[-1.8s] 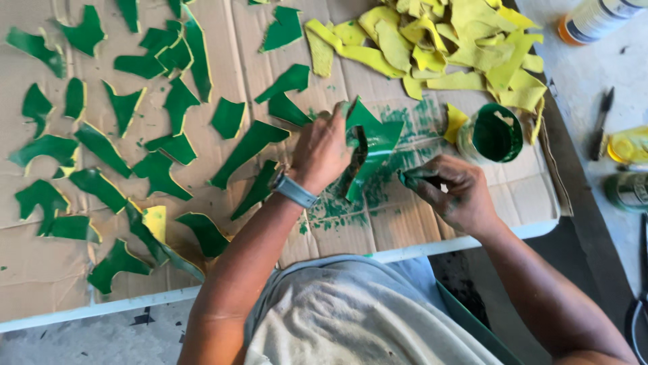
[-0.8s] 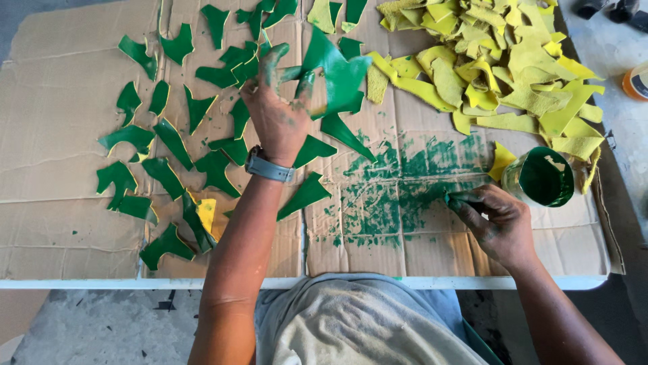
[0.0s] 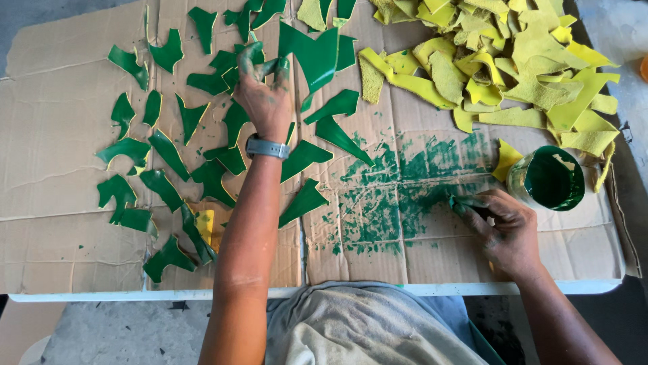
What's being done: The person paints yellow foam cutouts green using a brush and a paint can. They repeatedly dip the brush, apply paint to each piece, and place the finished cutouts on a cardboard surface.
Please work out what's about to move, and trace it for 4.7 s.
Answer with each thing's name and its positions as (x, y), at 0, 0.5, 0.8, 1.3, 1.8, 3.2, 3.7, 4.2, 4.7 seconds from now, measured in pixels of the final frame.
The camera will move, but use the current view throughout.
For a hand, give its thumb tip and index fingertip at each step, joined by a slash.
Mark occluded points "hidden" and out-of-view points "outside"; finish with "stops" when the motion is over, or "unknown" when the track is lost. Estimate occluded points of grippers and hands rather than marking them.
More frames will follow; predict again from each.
small paint-soaked sponge applicator: (456, 204) (452, 198) (445, 197) (456, 199) (460, 196) (491, 195) (457, 233) (409, 195) (494, 122)
large glossy three-pronged green cutout: (312, 59) (292, 51) (288, 73) stops
notched green foam cutout: (233, 76) (233, 76) (233, 76) (233, 76) (233, 76) (233, 76) (454, 171) (392, 94) (399, 251)
long narrow green foam strip: (262, 91) (262, 91) (262, 91) (262, 91) (272, 77) (423, 135) stops
left hand: (283, 64)/(259, 46) (264, 59)/(245, 38) (262, 57)/(236, 22) (222, 98)/(211, 88) (283, 115)/(274, 106) (407, 259)/(407, 247) (426, 177)/(419, 158) (376, 107)/(367, 91) (398, 234)/(407, 220)
right hand: (465, 214)/(463, 205) (463, 210)/(465, 201) (457, 210)/(455, 200) (465, 206)/(463, 199) (469, 202)/(464, 193) (492, 199)/(492, 196) (458, 234)/(453, 229) (419, 203)/(414, 197) (502, 119)/(499, 118)

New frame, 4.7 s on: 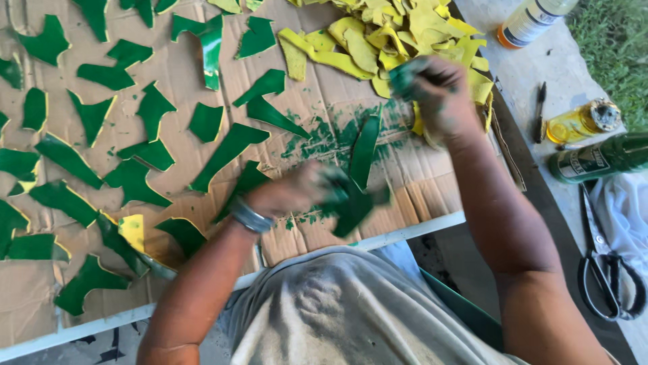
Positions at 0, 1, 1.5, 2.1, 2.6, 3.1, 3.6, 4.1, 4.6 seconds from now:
small paint-soaked sponge applicator: (403, 81) (439, 123) (387, 158) (338, 191) (364, 145) (333, 184) (339, 135) (344, 166) (385, 133)
notched green foam cutout: (354, 206) (341, 165) (332, 160) (339, 153) (331, 157) (332, 153) (331, 162) (327, 158) (322, 167)
left hand: (344, 197)/(348, 184) (316, 190)/(316, 171) (316, 196)/(315, 179) (310, 188)/(303, 157) (316, 193)/(316, 176) (310, 191)/(313, 174) (315, 192)/(305, 169) (325, 196)/(311, 174) (324, 191)/(301, 176)
right hand: (408, 77)/(407, 76) (444, 131)/(442, 115) (341, 142)/(337, 139) (353, 196)/(347, 189) (363, 152)/(358, 146) (348, 185)/(344, 179) (338, 148)/(335, 143) (353, 166)/(349, 160) (386, 138)/(388, 131)

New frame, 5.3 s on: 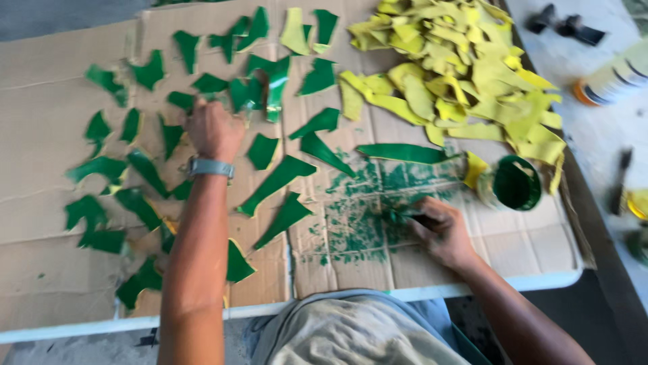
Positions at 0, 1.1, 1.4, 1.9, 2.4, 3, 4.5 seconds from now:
small paint-soaked sponge applicator: (399, 216) (357, 212) (361, 171) (355, 217) (391, 142) (419, 190) (389, 207)
notched green foam cutout: (244, 94) (231, 101) stops
long narrow green foam strip: (403, 153) (358, 181) (351, 198) (354, 181) (345, 184) (368, 202) (2, 241)
left hand: (247, 116)/(232, 110) (340, 251)/(351, 233) (338, 252)/(340, 249) (333, 256)/(340, 241) (351, 241)/(344, 204) (343, 214)/(343, 174) (33, 252)/outside
right hand: (412, 221)/(417, 217) (373, 218)/(363, 209) (370, 176)/(363, 173) (374, 228)/(365, 221) (402, 152)/(399, 145) (421, 194)/(424, 186) (392, 208)/(388, 207)

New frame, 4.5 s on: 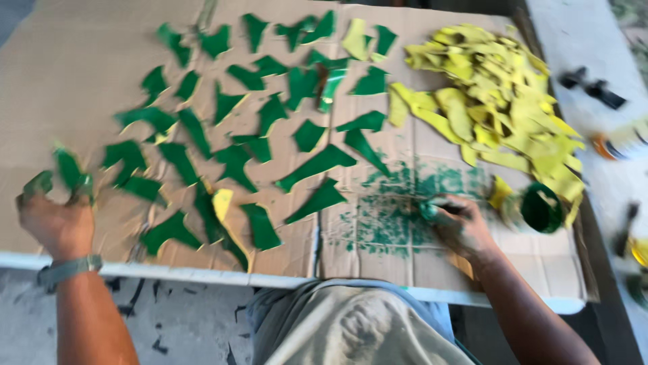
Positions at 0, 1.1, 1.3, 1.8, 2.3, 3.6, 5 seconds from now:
small paint-soaked sponge applicator: (428, 210) (427, 229) (430, 229) (433, 233) (463, 195) hidden (451, 195)
pronged yellow foam cutout: hidden hidden hidden (519, 55) (436, 124) (446, 313) (440, 229)
left hand: (82, 188)/(47, 183) (494, 113)/(513, 100) (504, 110)/(514, 109) (503, 40)/(502, 34) (426, 116)/(422, 103) (429, 291)/(451, 280) (426, 257)/(434, 214)
right hand: (432, 211)/(427, 210) (432, 231)/(430, 229) (435, 232)/(432, 229) (437, 236)/(434, 231) (468, 190)/(465, 190) unknown

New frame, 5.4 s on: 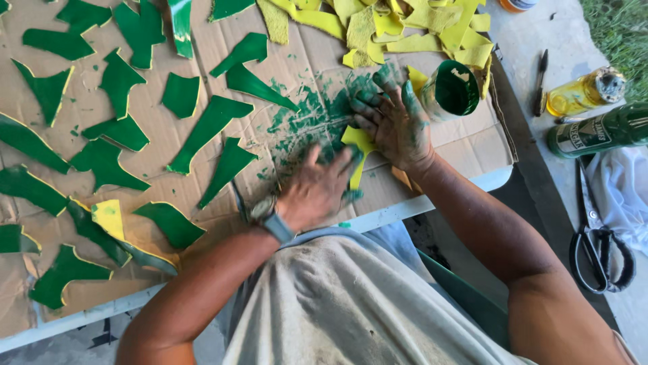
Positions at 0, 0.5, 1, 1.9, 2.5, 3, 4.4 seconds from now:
small paint-soaked sponge applicator: (361, 101) (366, 125) (377, 110) (377, 110) (374, 107) (379, 100) hidden
left hand: (361, 190)/(358, 152) (352, 176)/(347, 162) (355, 179)/(362, 167) (356, 181)/(363, 152) (364, 199)/(361, 166) (357, 177)/(347, 171) (394, 83)/(412, 75)
right hand: (409, 87)/(377, 80) (418, 100)/(382, 92) (430, 99)/(402, 92) (411, 107)/(394, 87) (411, 103)/(393, 83) (420, 104)/(398, 81) (400, 48)/outside

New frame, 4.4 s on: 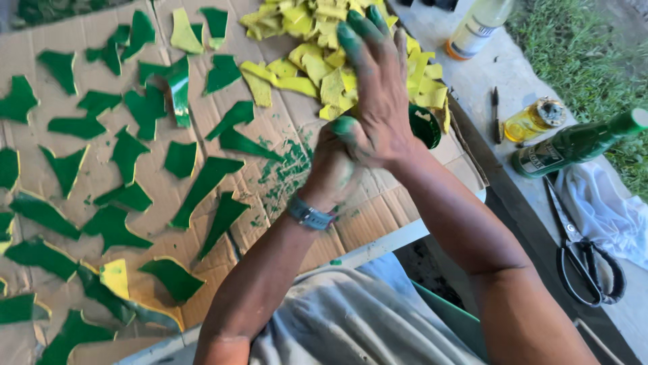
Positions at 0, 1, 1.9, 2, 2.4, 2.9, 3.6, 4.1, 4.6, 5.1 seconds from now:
pronged yellow foam cutout: hidden (359, 120) (364, 143) (357, 124) (363, 140) (379, 146) (386, 137) (409, 164) (392, 144) (316, 200)
left hand: (354, 118)/(368, 110) (345, 106)/(348, 110) (354, 122)/(347, 129) (350, 122)/(349, 122) (349, 152)/(356, 139) (365, 142)/(369, 138) (357, 145)/(374, 137) (402, 169)/(404, 170) (402, 154)/(411, 129) (315, 197)/(310, 177)
right hand: (349, 91)/(368, 18) (418, 61)/(420, 66) (419, 85)/(381, 39) (403, 106)/(396, 39) (437, 47)/outside (449, 60)/(384, 33) (520, 99)/(474, 18) (498, 35)/(409, 29) (618, 73)/(525, 9) (439, 62)/(439, 54)

